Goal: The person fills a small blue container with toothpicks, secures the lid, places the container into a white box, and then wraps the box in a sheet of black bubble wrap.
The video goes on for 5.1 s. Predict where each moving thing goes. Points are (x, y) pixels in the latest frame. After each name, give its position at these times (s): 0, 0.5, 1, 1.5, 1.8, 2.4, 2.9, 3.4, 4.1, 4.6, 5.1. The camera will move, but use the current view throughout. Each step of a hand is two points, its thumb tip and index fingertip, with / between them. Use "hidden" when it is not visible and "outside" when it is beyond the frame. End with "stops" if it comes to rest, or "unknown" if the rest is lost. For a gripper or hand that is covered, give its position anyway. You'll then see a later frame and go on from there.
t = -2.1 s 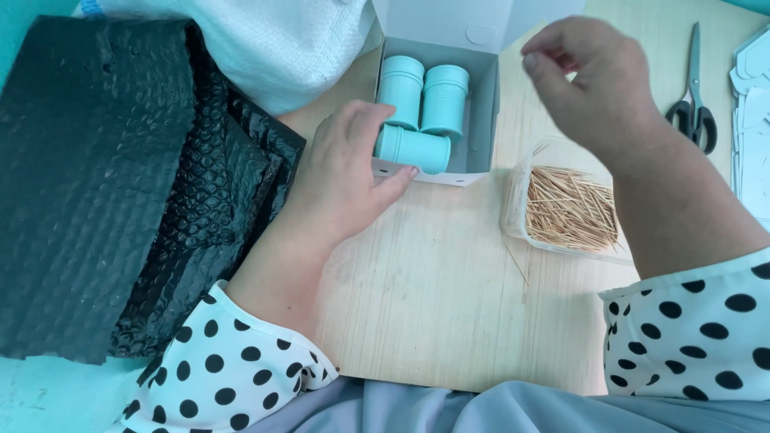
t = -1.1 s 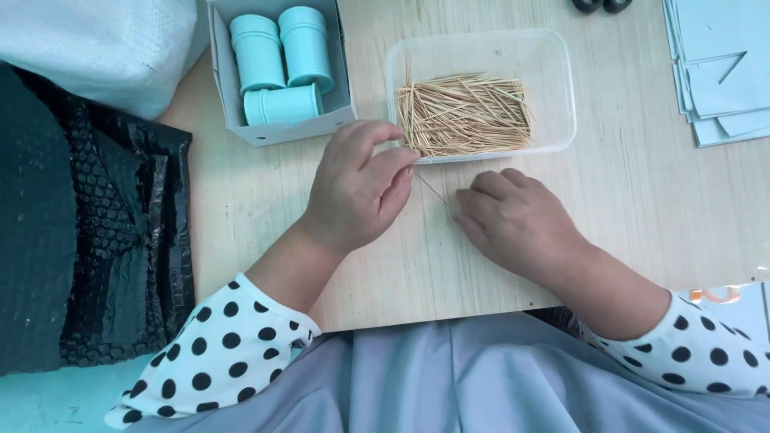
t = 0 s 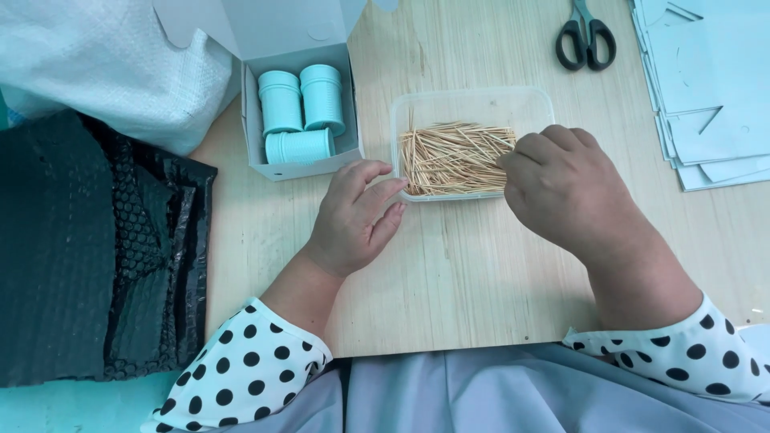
white cardboard box: (301, 111) (301, 111) (301, 111) (301, 111) (301, 111) (296, 118) (351, 166) (450, 222) (452, 218) (462, 221) (464, 223)
clear plastic tub of toothpicks: (472, 144) (473, 121) (469, 44) (487, 101) stops
left hand: (400, 201)/(404, 181) (394, 155)/(396, 183) (407, 93)/(401, 108) (363, 104)/(356, 72) (252, 120)/(234, 87) (250, 113)/(229, 72) (314, 171)/(284, 121) (387, 199)/(377, 154) (343, 154)/(358, 132) (399, 206)/(378, 132) (391, 211)/(397, 146)
right hand: (528, 168)/(518, 177) (531, 167)/(540, 160) (522, 93)/(527, 85) (513, 80)/(533, 47) (432, 142)/(436, 110) (314, 66)/(305, 30) (376, 132)/(377, 78) (560, 189)/(499, 156) (632, 136)/(596, 117) (565, 188)/(575, 142) (550, 199)/(557, 157)

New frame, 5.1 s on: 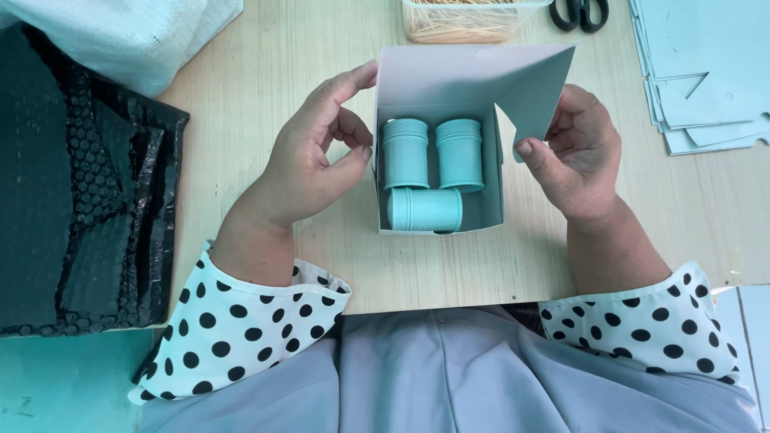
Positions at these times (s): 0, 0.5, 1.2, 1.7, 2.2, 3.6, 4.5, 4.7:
left hand: (364, 149)/(371, 71) (381, 158)/(381, 85) (382, 157)/(382, 89) (385, 160)/(385, 93) (377, 163)/(386, 100) (384, 193)/(392, 132) (377, 179)/(381, 133) (377, 176)/(381, 130)
right hand: (525, 142)/(535, 100) (532, 143)/(539, 98) (528, 143)/(544, 91) (519, 152)/(541, 103) (516, 159)/(535, 115) (503, 191)/(512, 125) (524, 144)/(511, 101) (527, 126)/(512, 91)

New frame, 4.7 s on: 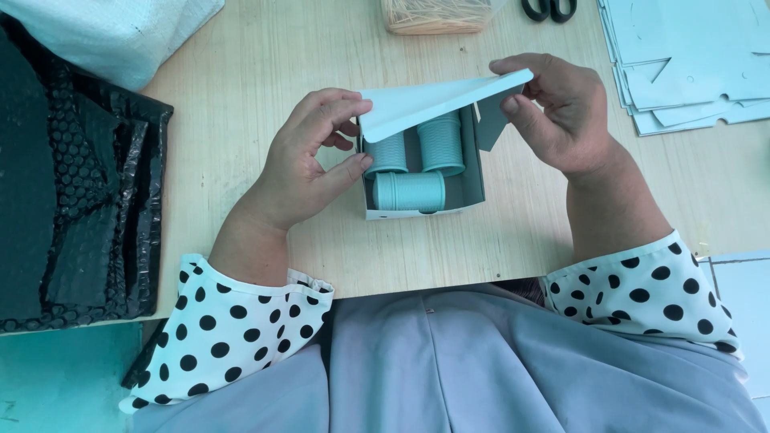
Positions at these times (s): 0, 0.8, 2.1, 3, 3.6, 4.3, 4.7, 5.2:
white cardboard box: (423, 152) (435, 143) (445, 144) (427, 146) (425, 146) (419, 146) stops
left hand: (368, 155)/(370, 107) (367, 130)/(368, 86) (366, 132)/(365, 84) (366, 167)/(367, 119) (392, 208)/(392, 167) (383, 204)/(397, 194) (386, 212)/(400, 196) (394, 230)/(409, 200)
right hand: (509, 100)/(494, 68) (515, 76)/(501, 64) (511, 82)/(505, 66) (475, 161)/(484, 123) (505, 197)/(479, 150) (473, 195)/(462, 184) (465, 208)/(455, 184) (448, 222)/(445, 193)

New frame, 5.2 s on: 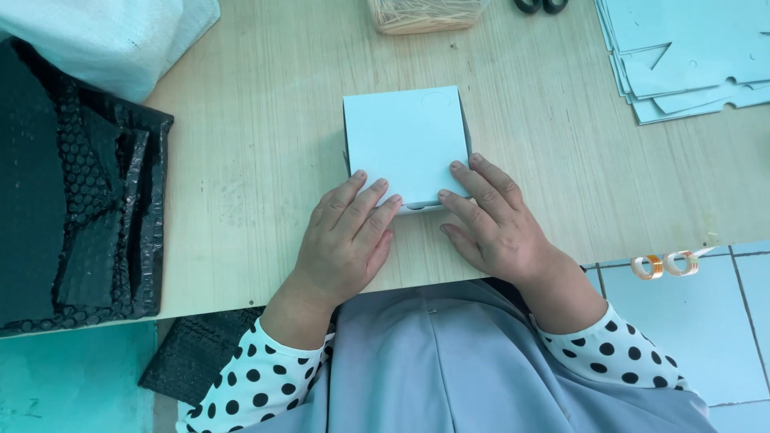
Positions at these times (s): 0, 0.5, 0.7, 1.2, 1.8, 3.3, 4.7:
white cardboard box: (407, 149) (408, 150) (409, 150) (407, 151) (405, 150) (397, 180) (397, 180)
black bubble wrap sheet: (34, 192) (34, 192) (34, 192) (34, 192) (34, 192) outside outside
left hand: (389, 230)/(402, 199) (391, 234)/(402, 203) (393, 234)/(403, 204) (388, 232)/(352, 166) (388, 229)/(354, 162) (46, 275)/(23, 256) outside
right hand: (443, 220)/(437, 191) (447, 221)/(441, 192) (446, 223)/(441, 195) (448, 230)/(458, 165) (448, 227)/(457, 162) (476, 238)/(501, 201) (170, 296)/(173, 285)

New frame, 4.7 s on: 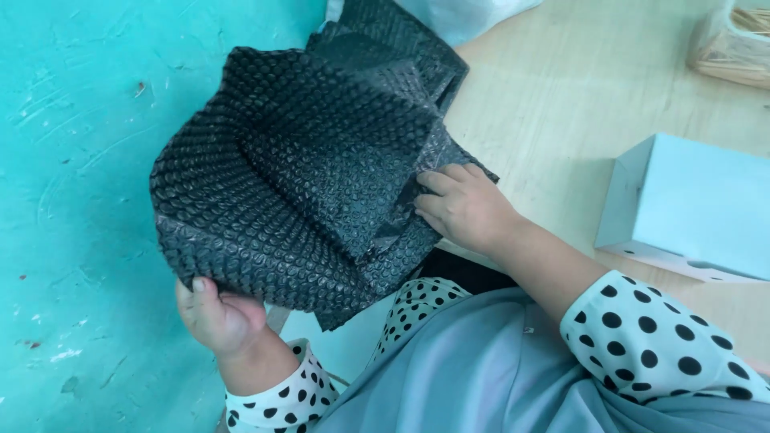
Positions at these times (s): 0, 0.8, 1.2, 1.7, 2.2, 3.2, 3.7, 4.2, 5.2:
white cardboard box: (695, 209) (695, 209) (695, 209) (703, 208) (711, 222) outside outside stops
black bubble wrap sheet: (301, 180) (417, 175) (435, 214) (515, 209) (583, 203) outside outside outside outside
left hand: (196, 265)/(175, 236) (261, 252)/(261, 202) (304, 260)/(283, 229) (513, 307)/(477, 286) (606, 302)/(612, 242) outside outside (697, 256)/(711, 246) outside
right hand: (417, 209)/(420, 203) outside (655, 326)/(684, 304) (642, 260)/(691, 237) (686, 289)/(742, 262) outside outside outside outside

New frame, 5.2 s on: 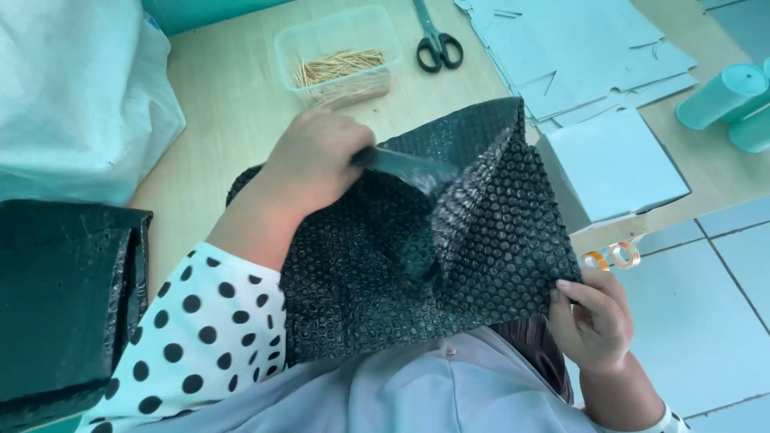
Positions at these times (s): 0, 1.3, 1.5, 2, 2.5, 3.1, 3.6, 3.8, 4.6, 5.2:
black bubble wrap sheet: (415, 241) (299, 198) (282, 211) (271, 212) (246, 230) (313, 184) (350, 189) (348, 211) (359, 227) (362, 207)
left hand: (364, 165)/(362, 164) (266, 286)/(257, 247) (265, 317)/(255, 269) (279, 327)/(314, 287) (338, 268)/(335, 260) (405, 235)/(415, 203) (309, 253)/(298, 200) (298, 296)/(280, 242) (314, 328)/(301, 265) (364, 200)/(359, 154)
right hand: (562, 289)/(567, 287) (407, 325)/(435, 301) (430, 240)/(415, 219) (502, 188)/(493, 172) (343, 331)/(332, 297) (347, 422)/(313, 362) (436, 291)/(402, 226) (496, 273)/(471, 254) (517, 263)/(488, 237) (455, 241)/(455, 195)

